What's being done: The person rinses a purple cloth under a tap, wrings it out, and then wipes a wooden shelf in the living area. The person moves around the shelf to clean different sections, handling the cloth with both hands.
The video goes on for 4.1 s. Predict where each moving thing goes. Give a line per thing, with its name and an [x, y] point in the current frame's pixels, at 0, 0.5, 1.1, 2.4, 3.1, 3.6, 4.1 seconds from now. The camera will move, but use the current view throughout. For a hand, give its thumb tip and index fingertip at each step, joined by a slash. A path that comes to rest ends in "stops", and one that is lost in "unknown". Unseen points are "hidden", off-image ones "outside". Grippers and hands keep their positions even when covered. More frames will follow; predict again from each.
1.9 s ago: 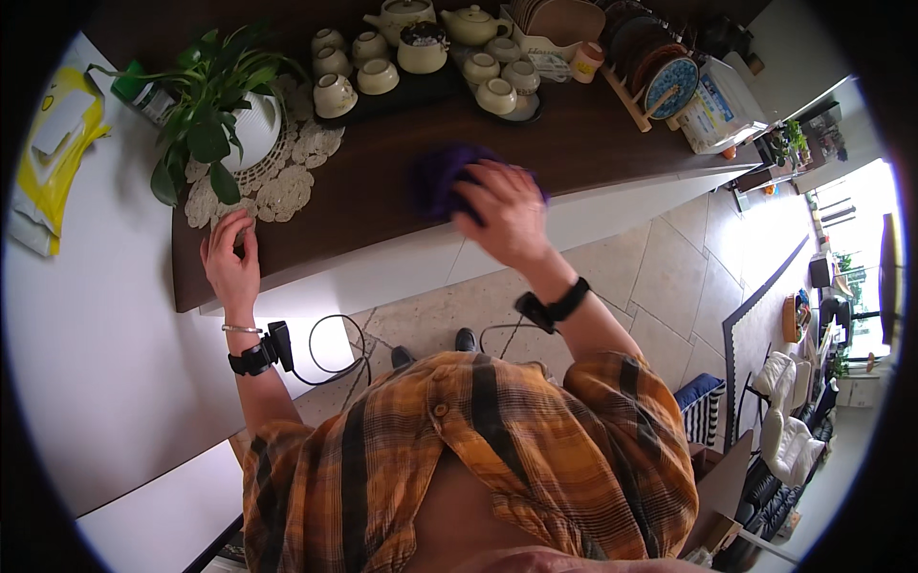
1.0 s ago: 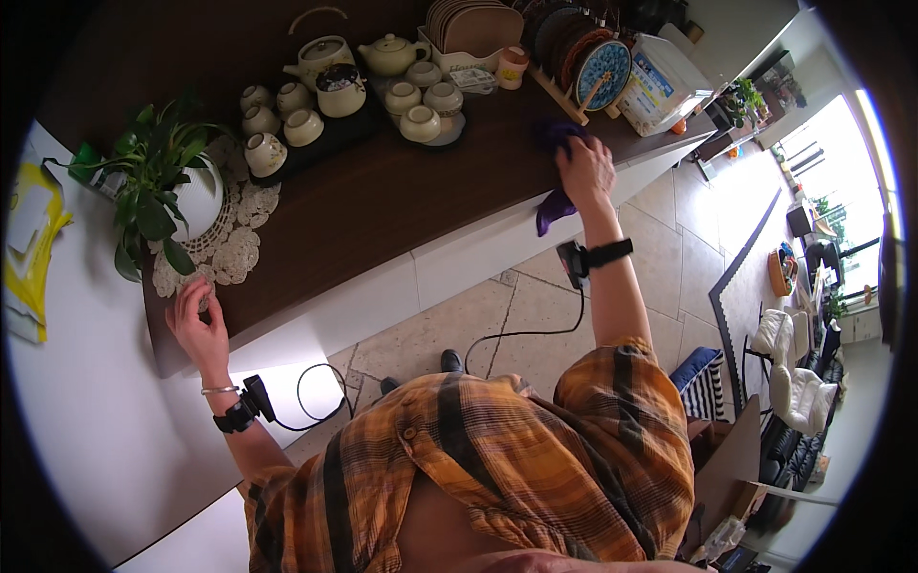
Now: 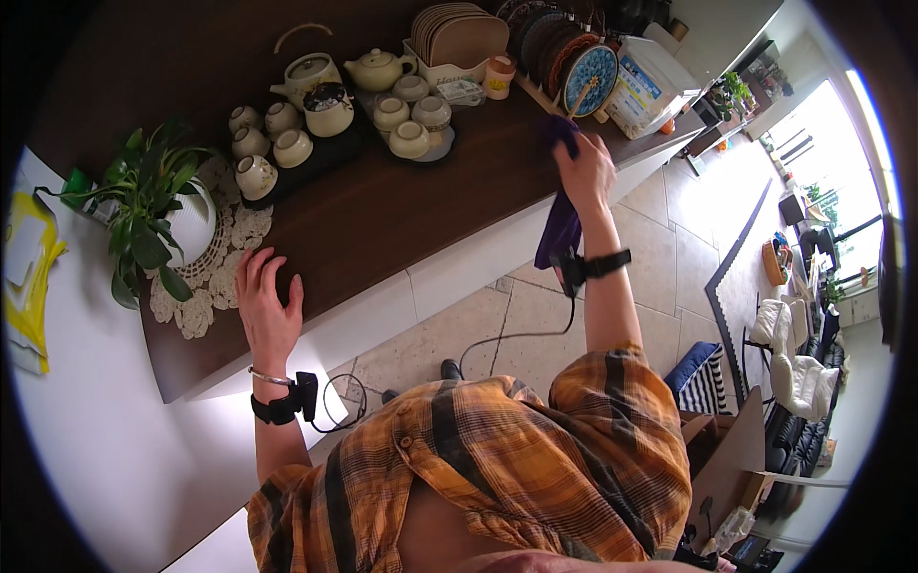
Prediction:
purple cloth: [561, 169] [471, 195] [341, 244] [340, 235] [310, 303] [276, 310] [259, 311]
cream lace doily: [217, 261] [217, 261] [217, 261] [215, 256] [196, 255] [218, 254] [216, 259]
left hand: [292, 277]/[281, 260] [294, 277]/[283, 259] [297, 275]/[284, 258] [241, 279]/[238, 272] [204, 240]/[207, 239] [219, 260]/[217, 261] [214, 289]/[214, 283]
right hand: [553, 149]/[567, 138] [488, 209]/[491, 190] [361, 262]/[368, 245] [353, 262]/[322, 230] [260, 309]/[233, 303] [299, 299]/[269, 309] [285, 321]/[248, 314]

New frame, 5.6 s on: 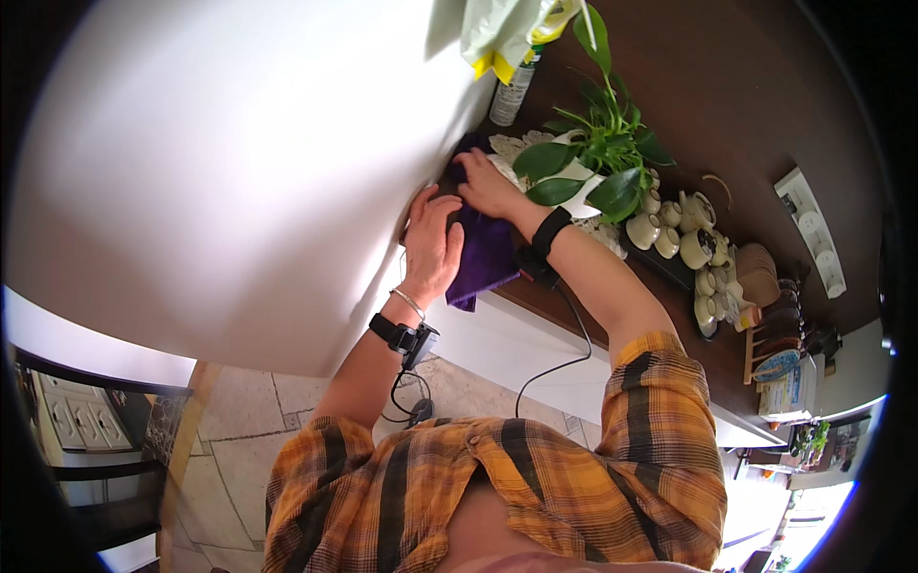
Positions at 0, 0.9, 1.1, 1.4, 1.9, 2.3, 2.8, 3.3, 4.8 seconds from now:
purple cloth: [483, 244] [572, 340] [541, 306] [433, 238] [458, 297] [432, 250] [441, 248] [530, 320] [716, 401]
left hand: [456, 224]/[457, 207] [422, 258]/[434, 264] [413, 261]/[425, 265] [403, 292]/[410, 297] [414, 287]/[416, 285] [406, 290]/[412, 286] [417, 268]/[424, 264] [452, 255]/[457, 255] [553, 269]/[556, 267]
right hand: [460, 187]/[456, 158] [587, 361]/[576, 349] [553, 307]/[540, 292] [441, 205]/[442, 178] [444, 259]/[433, 235] [430, 222]/[437, 199] [438, 228]/[441, 187] [535, 333]/[527, 309] [713, 399]/[724, 391]

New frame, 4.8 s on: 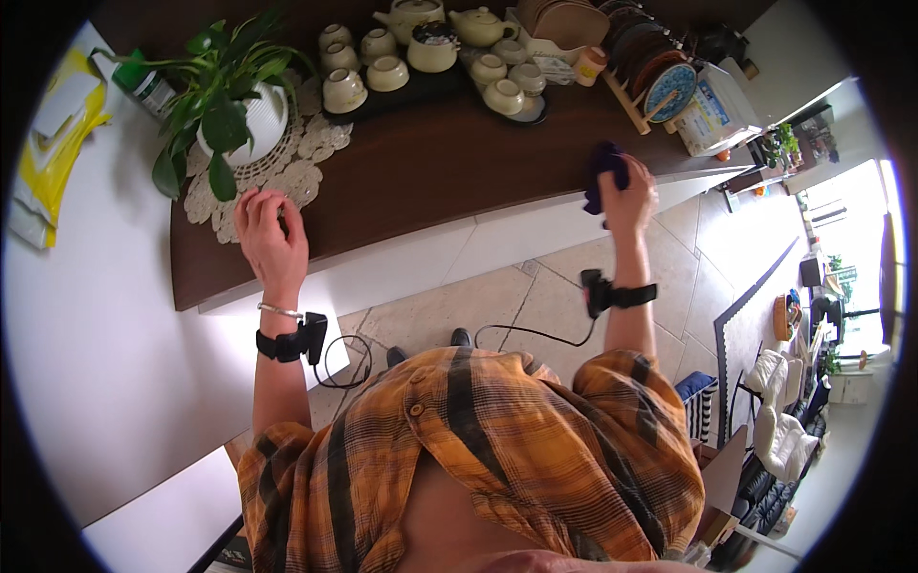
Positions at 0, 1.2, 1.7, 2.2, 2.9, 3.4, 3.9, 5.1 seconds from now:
purple cloth: [604, 172] [658, 171] [589, 109] [582, 143] [590, 173] [497, 197] [519, 217] [479, 178]
right hand: [598, 172]/[606, 156] [655, 167]/[661, 160] [578, 126]/[590, 101] [584, 160]/[588, 138] [590, 161]/[593, 149] [505, 201]/[504, 180] [535, 206]/[535, 188] [483, 195]/[481, 175]

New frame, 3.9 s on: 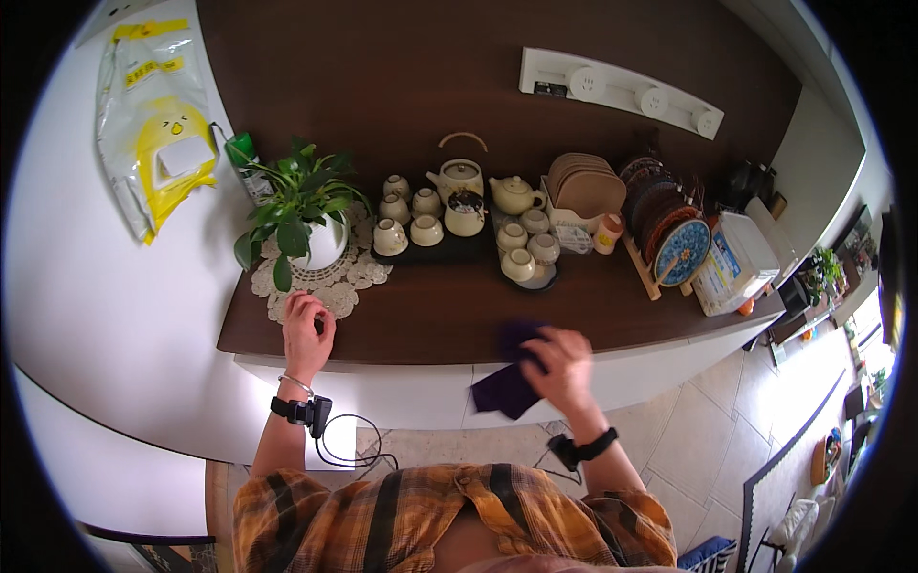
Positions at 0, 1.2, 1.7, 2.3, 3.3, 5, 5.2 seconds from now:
purple cloth: [514, 372] [481, 333] [451, 343] [350, 353] [303, 293] [358, 344] [343, 342]
left hand: [327, 314]/[323, 314] [331, 310]/[326, 313] [334, 313]/[329, 313] [314, 317]/[311, 316] [248, 310]/[247, 304] [290, 285]/[291, 283] [286, 256]/[290, 254]
right hand: [531, 365]/[532, 348] [483, 348]/[483, 331] [461, 354]/[458, 335] [368, 361]/[356, 342] [283, 258]/[284, 249] [372, 363]/[345, 333] [333, 354]/[310, 330]

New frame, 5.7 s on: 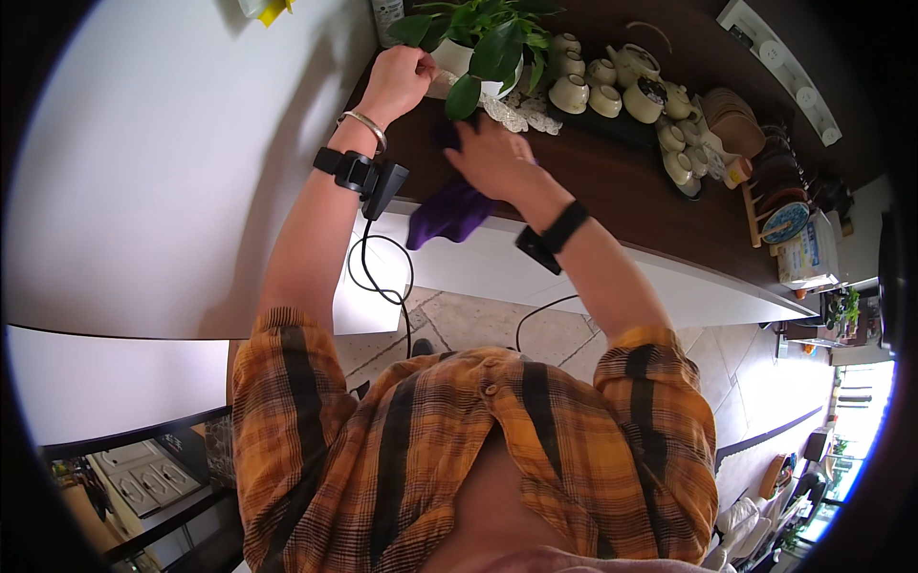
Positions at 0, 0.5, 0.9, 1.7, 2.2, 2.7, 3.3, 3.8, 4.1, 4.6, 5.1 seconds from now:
purple cloth: [459, 193] [522, 194] [651, 243] [699, 273] [700, 249] [711, 238] [763, 302] [752, 298] [723, 287] [705, 299] [578, 277]
cream lace doily: [468, 100] [473, 96] [467, 116] [484, 115] stops
left hand: [431, 70]/[429, 68] [421, 82]/[424, 81] [414, 125]/[413, 122] [410, 135]/[407, 131] [464, 144]/[469, 134] [560, 179]/[568, 173] [550, 176]/[552, 174] [543, 174]/[547, 173] [541, 172]/[544, 171] [545, 172]/[546, 170] [561, 175]/[558, 174]
right hand: [450, 153]/[465, 129] [499, 188]/[509, 154] [661, 228]/[667, 215] [718, 259]/[721, 260] [699, 256]/[704, 254] [713, 232]/[726, 220] [764, 296]/[765, 298] [768, 298]/[773, 303] [741, 281]/[732, 284] [720, 280]/[721, 289] [590, 263]/[600, 266]

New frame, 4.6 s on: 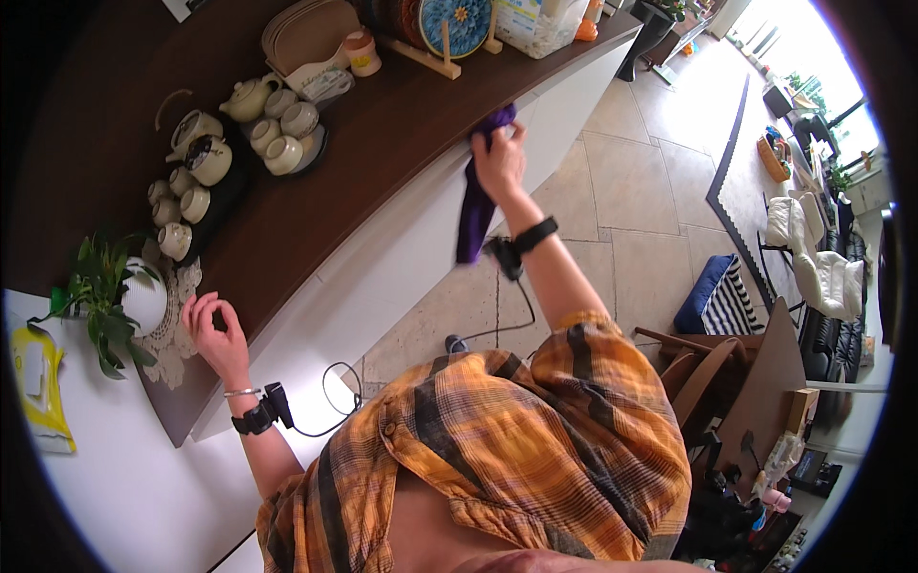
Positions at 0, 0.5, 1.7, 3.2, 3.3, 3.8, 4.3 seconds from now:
purple cloth: [479, 172] [329, 323] [260, 346] [232, 306] [260, 295] [296, 271] [354, 203]
left hand: [222, 305]/[220, 304] [226, 297]/[223, 299] [311, 369]/[302, 350] [203, 318]/[199, 316] [205, 309]/[201, 308] [213, 305]/[210, 304] [217, 308]/[213, 310]
right hand: [471, 140]/[485, 143] [324, 304]/[335, 292] [257, 353]/[255, 336] [261, 322]/[245, 303] [286, 308]/[270, 294] [326, 282]/[314, 266] [375, 209]/[370, 191]

